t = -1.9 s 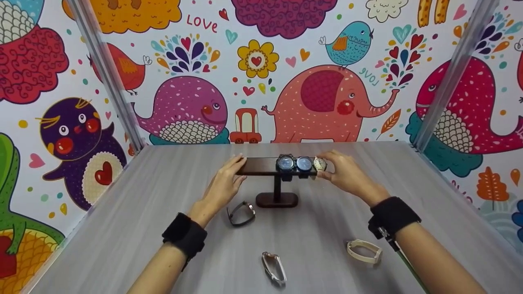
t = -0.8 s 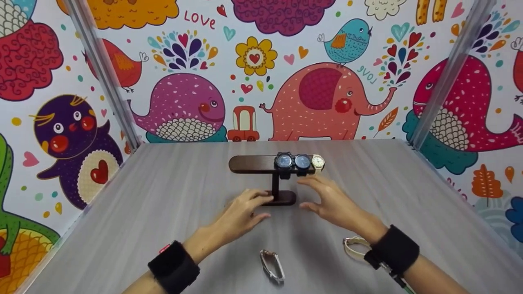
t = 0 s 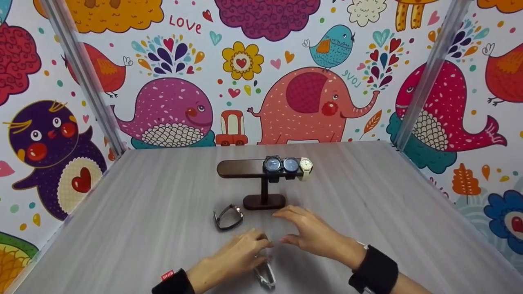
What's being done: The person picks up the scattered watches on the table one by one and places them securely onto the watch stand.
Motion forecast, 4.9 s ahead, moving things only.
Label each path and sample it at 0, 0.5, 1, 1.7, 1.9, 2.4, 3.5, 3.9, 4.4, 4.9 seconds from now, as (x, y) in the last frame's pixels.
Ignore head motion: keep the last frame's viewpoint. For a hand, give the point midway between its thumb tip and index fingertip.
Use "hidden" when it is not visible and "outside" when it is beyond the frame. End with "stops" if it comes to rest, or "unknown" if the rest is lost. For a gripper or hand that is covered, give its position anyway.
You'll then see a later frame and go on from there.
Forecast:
small silver watch with white strap: (265, 275) (266, 273) (264, 273) (263, 272) (260, 273) (274, 252) (285, 230) (281, 220) (279, 209) (275, 207)
left hand: (272, 256) (271, 262) (267, 264) (261, 268) (257, 265) (275, 242) (288, 231) (273, 215) (268, 210) (274, 210)
right hand: (276, 231) (275, 244) (276, 248) (276, 249) (274, 251) (274, 244) (278, 232) (277, 225) (276, 215) (272, 213)

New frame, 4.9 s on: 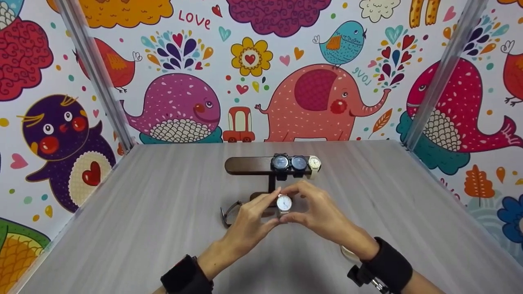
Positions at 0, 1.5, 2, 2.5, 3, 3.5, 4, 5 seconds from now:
small silver watch with white strap: (284, 205) (223, 165) (225, 164) (228, 165) (231, 164) (231, 165) (241, 165) (263, 165)
left hand: (282, 208) (223, 170) (226, 167) (227, 167) (231, 166) (231, 167) (242, 168) (266, 170)
right hand: (280, 211) (312, 174) stops

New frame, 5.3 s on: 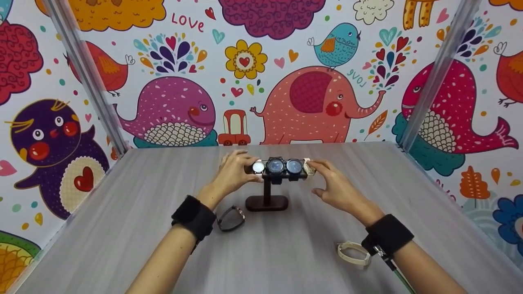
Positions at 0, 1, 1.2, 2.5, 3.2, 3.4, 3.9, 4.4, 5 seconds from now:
cream watch with cream strap: (352, 253) (352, 253) (352, 253) (352, 253) (356, 253) (356, 253) (345, 243) (339, 226) (335, 220)
left hand: (261, 173) (278, 179) (290, 191) (342, 255) (339, 260) (339, 259) (339, 251) (336, 235) (338, 227)
right hand: (310, 179) (326, 192) (334, 199) (369, 262) (367, 267) (367, 266) (356, 252) (342, 231) (335, 226)

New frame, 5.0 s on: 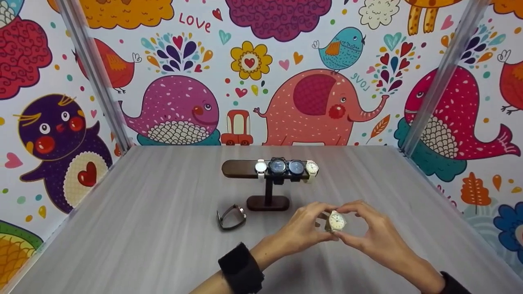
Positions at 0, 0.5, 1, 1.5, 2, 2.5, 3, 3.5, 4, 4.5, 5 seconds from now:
cream watch with cream strap: (336, 221) (329, 219) (283, 204) (227, 187) (211, 166) (223, 165) (228, 167) (228, 167) (229, 167) (233, 168) (240, 168)
left hand: (339, 228) (330, 222) (283, 208) (228, 190) (213, 172) (226, 170) (227, 169) (230, 169) (231, 169) (236, 169) (243, 170)
right hand: (335, 227) (327, 225) (320, 197) (314, 175) stops

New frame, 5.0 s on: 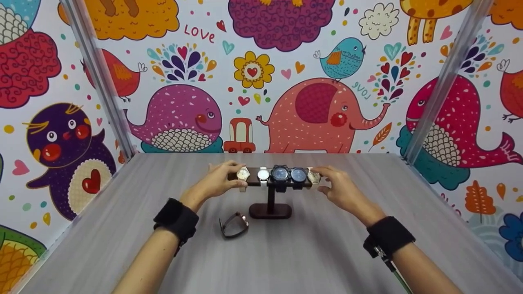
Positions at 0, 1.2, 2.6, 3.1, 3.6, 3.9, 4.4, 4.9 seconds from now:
rose-gold watch with dark strap: (234, 225) (234, 225) (242, 222) (253, 219) (267, 225) (274, 227) (279, 232) (280, 230)
left hand: (246, 177) (251, 175) (243, 231) (254, 225) (270, 232) (276, 234) (282, 235) (283, 233)
right hand: (314, 184) (313, 184) (281, 235) (275, 233) (273, 229) (275, 232) (281, 237) (283, 235)

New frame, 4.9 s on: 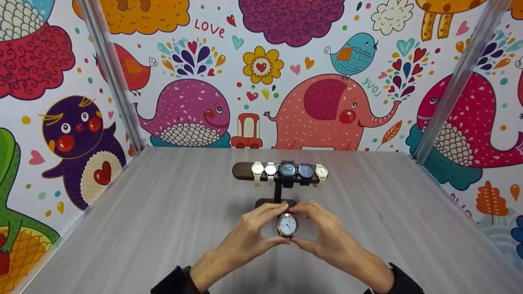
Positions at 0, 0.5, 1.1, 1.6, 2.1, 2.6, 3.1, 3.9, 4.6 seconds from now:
rose-gold watch with dark strap: (287, 225) (286, 223) (260, 201) (240, 196) (226, 185) (228, 168) (237, 168) (238, 168) (243, 169)
left hand: (290, 228) (288, 227) (261, 205) (241, 201) (227, 189) (229, 172) (238, 171) (240, 172) (245, 172)
right hand: (290, 230) (288, 227) (319, 181) (321, 176) (312, 180) stops

